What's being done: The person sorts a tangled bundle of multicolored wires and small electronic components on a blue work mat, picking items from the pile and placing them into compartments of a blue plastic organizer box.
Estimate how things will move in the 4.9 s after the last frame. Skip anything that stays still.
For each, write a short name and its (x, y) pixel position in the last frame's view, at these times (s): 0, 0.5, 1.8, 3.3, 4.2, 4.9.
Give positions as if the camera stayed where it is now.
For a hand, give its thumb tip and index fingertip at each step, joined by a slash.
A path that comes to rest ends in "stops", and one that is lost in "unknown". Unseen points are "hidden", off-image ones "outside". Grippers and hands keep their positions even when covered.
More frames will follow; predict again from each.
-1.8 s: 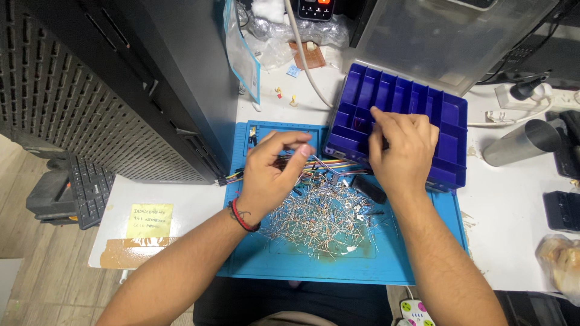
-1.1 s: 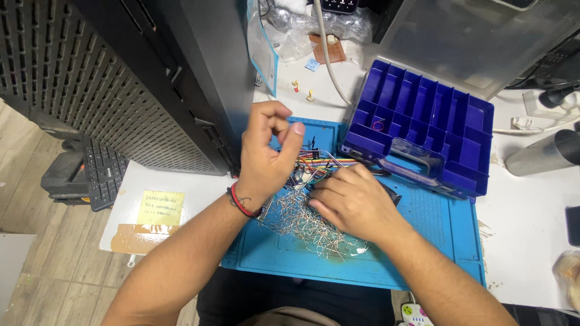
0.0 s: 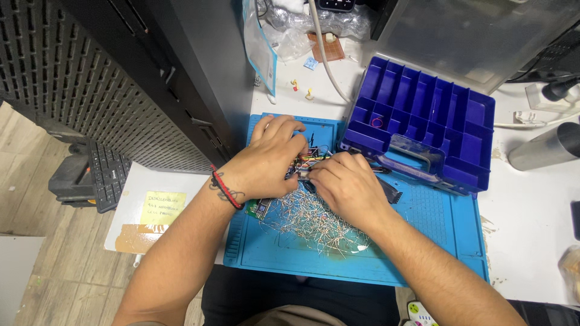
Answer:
small white flat packet: (304, 174) (315, 171) (319, 176) (358, 136) stops
left hand: (294, 178)/(297, 157) (307, 175)/(300, 169) (303, 177)/(302, 168) (326, 144)/(328, 129) (310, 163)/(315, 169) (305, 162)/(299, 172)
right hand: (312, 180)/(314, 177) (326, 169)/(321, 164) (330, 177)/(328, 177) (376, 136)/(377, 132) (347, 175)/(347, 170) (309, 190)/(316, 171)

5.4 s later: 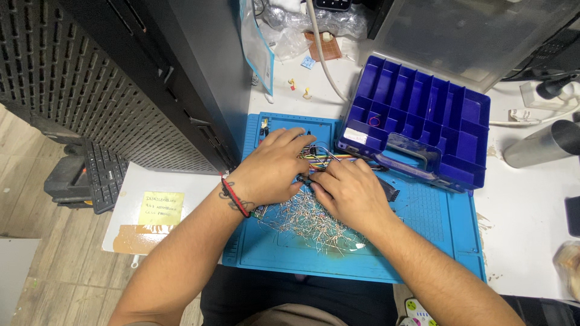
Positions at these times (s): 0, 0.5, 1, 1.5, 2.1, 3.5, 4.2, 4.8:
small blue circuit module: hidden hidden (325, 168) (328, 159) (328, 159) (363, 138) (359, 135) (358, 135)
left hand: (299, 186)/(302, 175) (301, 178)/(298, 174) (306, 170)/(308, 168) (314, 155)/(312, 155) (315, 155)/(320, 155) (328, 159)/(335, 133) (328, 156)/(330, 143) (327, 153)/(329, 142)
right hand: (314, 184)/(316, 179) (324, 177)/(326, 177) (336, 170)/(334, 168) (345, 165)/(347, 142) (339, 168)/(339, 158) (372, 142)/(374, 139) (372, 137)/(368, 134) (372, 142)/(364, 132)

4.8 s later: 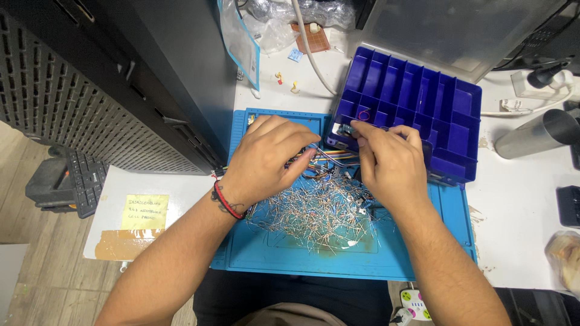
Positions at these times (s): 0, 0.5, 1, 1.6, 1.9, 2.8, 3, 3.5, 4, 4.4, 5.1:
left hand: (315, 150)/(317, 139) (304, 186)/(310, 175) (311, 163)/(310, 159) (311, 167)/(312, 161) (311, 170)/(311, 165) (325, 170)/(327, 165) (327, 170)/(329, 167) (328, 169)/(331, 164) (328, 168)/(327, 168) stops
right hand: (362, 137)/(353, 127) (354, 153)/(354, 141) (311, 207)/(316, 202) (317, 224)/(317, 191) (324, 202)/(330, 200) (337, 176)/(347, 164) (333, 172)/(337, 165) (336, 168)/(337, 166) (336, 169)/(336, 168) (334, 170)/(334, 168) (339, 165)/(339, 167)

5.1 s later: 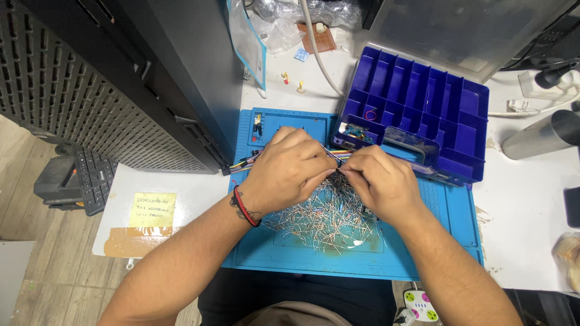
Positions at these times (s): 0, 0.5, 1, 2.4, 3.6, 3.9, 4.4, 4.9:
tiny black component: (339, 168) (338, 169) (338, 167) (410, 133) hidden hidden hidden hidden
left hand: (332, 166)/(331, 167) (331, 164)/(330, 166) (331, 163)/(331, 163) (335, 167)/(339, 142) (331, 160)/(339, 137) (341, 195)/(343, 186) (341, 209)/(336, 199) (345, 202)/(340, 193)
right hand: (346, 165)/(346, 167) (340, 169)/(341, 169) (345, 166)/(345, 166) (419, 132)/(417, 143) (396, 135)/(426, 143) (385, 146)/(395, 141) (391, 195)/(390, 187) (387, 191)/(389, 190)

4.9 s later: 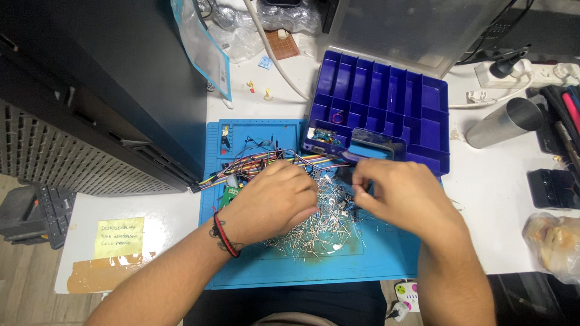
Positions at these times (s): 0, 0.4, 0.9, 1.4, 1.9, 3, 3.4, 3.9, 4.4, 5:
small component with thin wire leads: (352, 192) (329, 187) (320, 186) (319, 181) (316, 184) (317, 179) (317, 180) (317, 185) (316, 179) (321, 188)
left hand: (318, 208)/(313, 199) (318, 193)/(319, 182) (316, 187)/(317, 184) (313, 180)/(315, 177) (312, 179)/(315, 180) (311, 180)/(316, 174) (310, 179)/(315, 174) (306, 176)/(317, 176) (311, 178)/(313, 174) (317, 187)/(318, 185)
right hand: (358, 192)/(361, 191) (339, 190)/(344, 190) (323, 188)/(326, 190) (320, 180)/(326, 184) (317, 183)/(321, 187) (317, 178)/(321, 179) (317, 179)/(323, 181) (320, 179)/(321, 184) (320, 176)/(320, 176) (319, 184)/(325, 188)

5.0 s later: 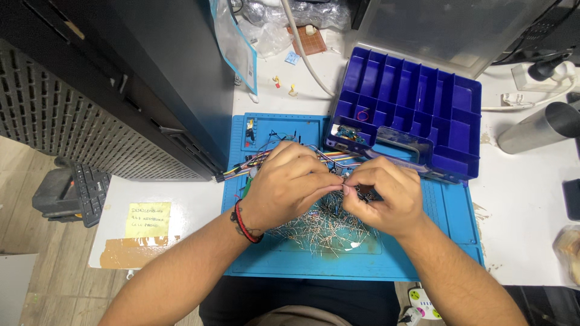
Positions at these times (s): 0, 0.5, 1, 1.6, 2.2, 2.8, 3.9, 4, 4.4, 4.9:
left hand: (340, 184)/(341, 182) (341, 185)/(342, 183) (337, 184)/(341, 180) (338, 186)/(340, 182) (337, 184)/(337, 183) (335, 178)/(337, 174) (328, 174)/(339, 175) (328, 175)/(338, 176) (334, 181)/(338, 178) (338, 182)/(339, 180)

